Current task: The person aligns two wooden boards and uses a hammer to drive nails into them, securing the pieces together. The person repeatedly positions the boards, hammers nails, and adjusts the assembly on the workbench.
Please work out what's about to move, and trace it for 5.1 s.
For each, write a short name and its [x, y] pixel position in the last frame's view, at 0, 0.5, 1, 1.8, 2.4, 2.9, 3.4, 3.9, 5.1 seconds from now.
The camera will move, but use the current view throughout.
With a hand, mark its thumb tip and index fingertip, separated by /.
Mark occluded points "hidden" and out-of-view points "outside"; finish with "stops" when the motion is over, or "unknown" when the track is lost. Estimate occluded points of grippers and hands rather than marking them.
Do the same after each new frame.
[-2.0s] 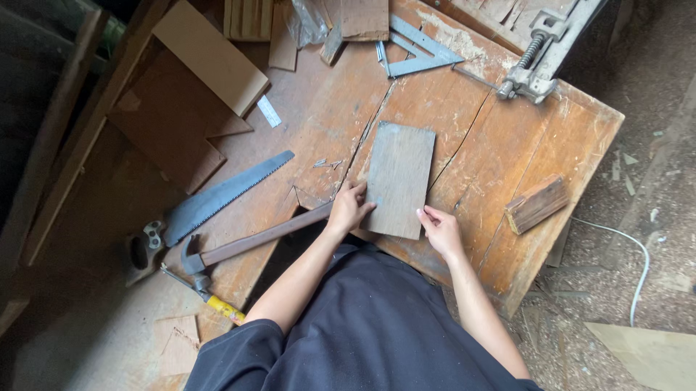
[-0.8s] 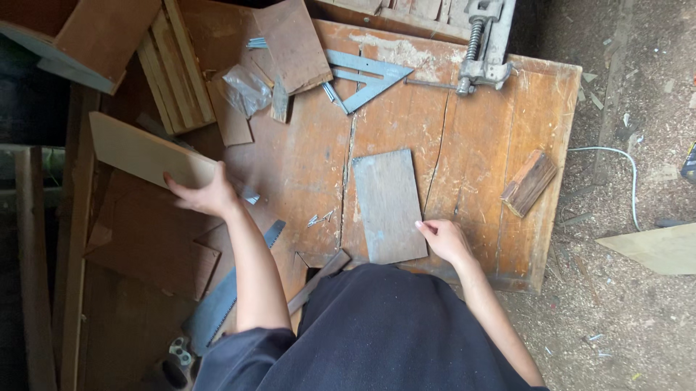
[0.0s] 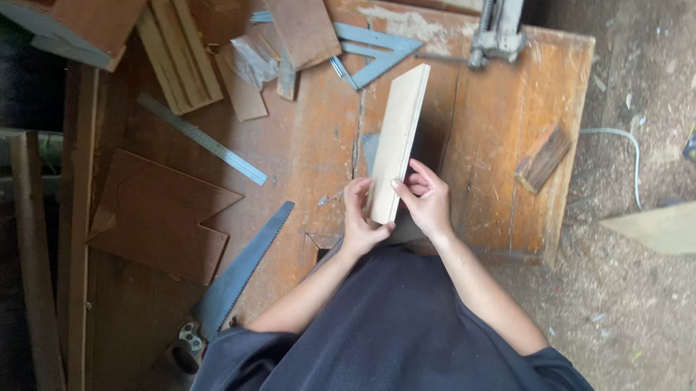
weathered grey wooden board: [372, 152] [400, 181] [410, 181] [406, 186] [415, 181] [418, 186] [422, 182] [440, 182] [436, 198]
pale plywood board: [398, 143] [434, 171] [453, 177] [448, 179] [453, 173] [434, 171] [436, 174] [453, 172] [432, 125]
left hand: [395, 224]/[366, 179] [410, 216]/[398, 183] [390, 200]/[369, 174] [379, 199]/[366, 181] [405, 202]/[383, 162] [413, 211]/[390, 163] [411, 199]/[396, 167] [424, 199]/[418, 171] [393, 176]/[395, 166]
right hand: [395, 183]/[409, 158] [443, 207]/[450, 188] [458, 213]/[463, 194] [455, 215]/[460, 197] [470, 203]/[477, 185] [454, 198]/[458, 183] [452, 191]/[464, 170] [461, 189]/[465, 171] [451, 207]/[453, 191]

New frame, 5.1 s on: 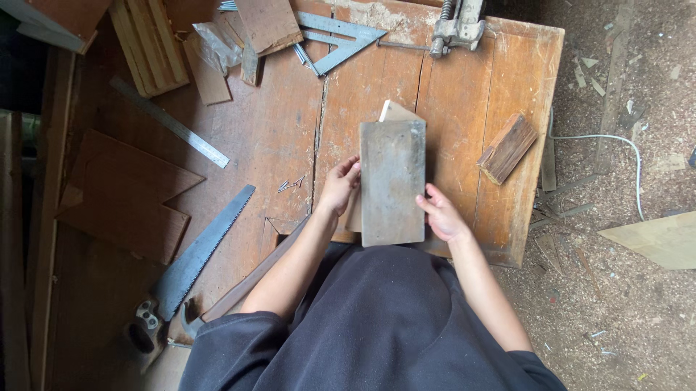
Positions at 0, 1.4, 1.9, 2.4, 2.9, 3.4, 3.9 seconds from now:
weathered grey wooden board: [393, 182] [422, 184] [421, 183] [427, 168] [426, 138] [431, 137] [440, 140]
pale plywood board: [396, 113] [395, 151] [396, 144] [404, 126] [396, 115] [402, 108] [409, 112]
claw hammer with wooden handle: [248, 285] [248, 285] [248, 285] [248, 285] [226, 288] [225, 272] [272, 200]
left hand: [359, 164]/[363, 156] [401, 164]/[392, 135] [401, 162]/[395, 135] [409, 157]/[403, 134] [409, 138]/[401, 114] [419, 129]/[411, 102] [418, 146]/[409, 118]
right hand: [417, 197]/[423, 183] [444, 212]/[442, 203] [444, 209]/[440, 201] [401, 173]/[409, 148] [277, 246]/[265, 230] [272, 244]/[257, 238] [341, 199]/[328, 182]

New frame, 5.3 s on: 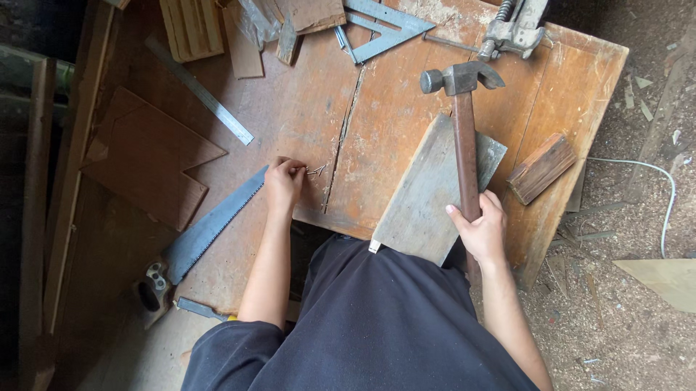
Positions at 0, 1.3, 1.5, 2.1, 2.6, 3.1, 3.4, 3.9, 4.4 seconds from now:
weathered grey wooden board: [437, 191] [423, 202] [422, 206] [424, 197] [430, 198] stops
claw hammer with wooden handle: [465, 147] [452, 158] [451, 161] [456, 155] stops
small metal nail: hidden hidden hidden [364, 217] [373, 221] [373, 222] [375, 235] stops
left hand: [301, 169]/[301, 164] [304, 163]/[296, 163] [308, 166]/[303, 168] [362, 217]/[366, 206] [371, 224]/[375, 217] [371, 226]/[375, 218] [372, 235]/[376, 230] [374, 237]/[376, 233] [374, 239]/[376, 236]
right hand: [448, 207]/[464, 205] [435, 215]/[449, 210] [432, 219]/[449, 217] [439, 211]/[453, 204] [441, 213]/[455, 205] stops

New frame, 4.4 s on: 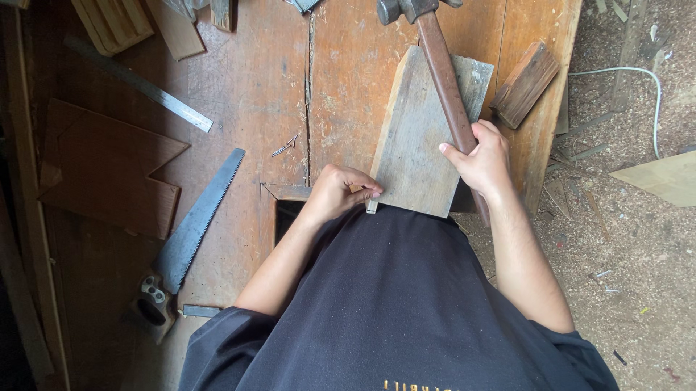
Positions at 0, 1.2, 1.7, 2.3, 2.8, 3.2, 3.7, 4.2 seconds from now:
weathered grey wooden board: [427, 131] [428, 131] [427, 132] [415, 129] [415, 129] [415, 129] [414, 132] [415, 137]
claw hammer with wooden handle: [447, 83] [446, 82] [443, 87] [546, 65] [473, 119] [468, 121] [470, 131] [470, 131]
right hand: [443, 148]/[458, 139] [443, 149]/[458, 138] [441, 152]/[457, 144] [480, 139]/[491, 123] [455, 161]/[464, 163] [456, 164]/[470, 165] [410, 155]/[431, 149] [417, 154]/[432, 150]

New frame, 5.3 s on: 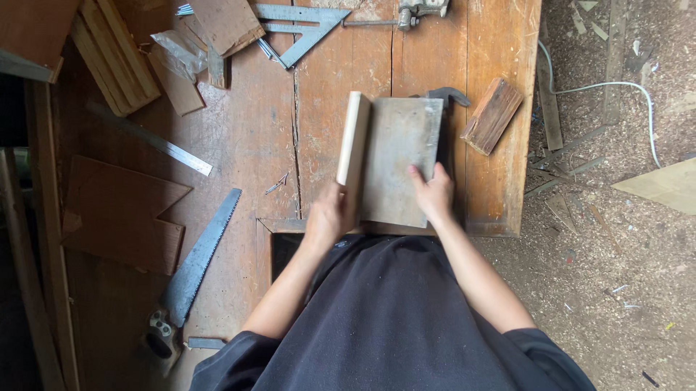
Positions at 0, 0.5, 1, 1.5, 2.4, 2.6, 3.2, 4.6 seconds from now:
weathered grey wooden board: [400, 161] [377, 162] [358, 151] [358, 151] [367, 162] [371, 159] [345, 163] [346, 169]
pale plywood board: [352, 157] [318, 161] [390, 161] [393, 164] [395, 161] [393, 160] [386, 162] [386, 162]
left hand: [344, 194]/[344, 190] [300, 195]/[295, 196] [345, 186]/[345, 184] [350, 171]/[350, 172] [364, 185]/[363, 181] [368, 186]/[367, 183] [341, 181]/[338, 177] [348, 190]/[348, 189]
right hand: [409, 167]/[423, 170] [386, 178]/[405, 159] [402, 172]/[397, 164] [405, 177]/[404, 167] [414, 171]/[404, 160] [411, 171]/[400, 160] [402, 172]/[398, 159] [401, 167]/[400, 159]

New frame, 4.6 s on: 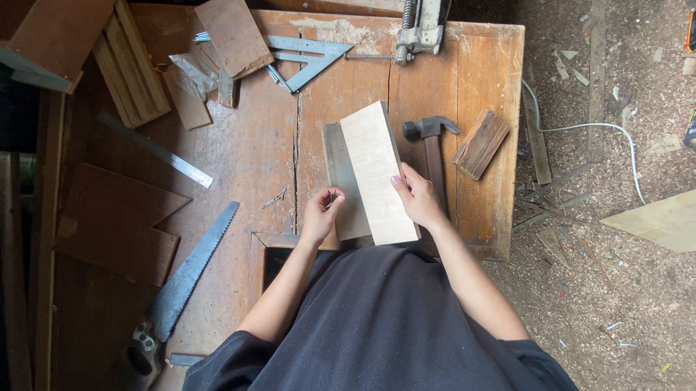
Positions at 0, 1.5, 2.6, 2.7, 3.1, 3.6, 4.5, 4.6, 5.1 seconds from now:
weathered grey wooden board: [341, 179] [344, 154] stops
pale plywood board: [380, 174] [342, 186] [368, 179] [362, 178] [358, 181] [354, 181] [345, 184] [349, 183] [370, 182]
left hand: [343, 200]/[343, 199] [322, 187]/[321, 185] [334, 189]/[331, 189] [334, 189]/[333, 189] [335, 181]/[336, 182] [335, 181]/[332, 181] [327, 151]/[326, 152] [326, 149]/[326, 150] [330, 145]/[331, 146]
right hand: [393, 178]/[392, 172] [357, 193]/[363, 189] [366, 184]/[378, 155] [368, 184]/[380, 157] [372, 185]/[377, 158] [358, 188]/[368, 157] [336, 202]/[351, 162] [343, 200]/[355, 163] [378, 197]/[385, 179]

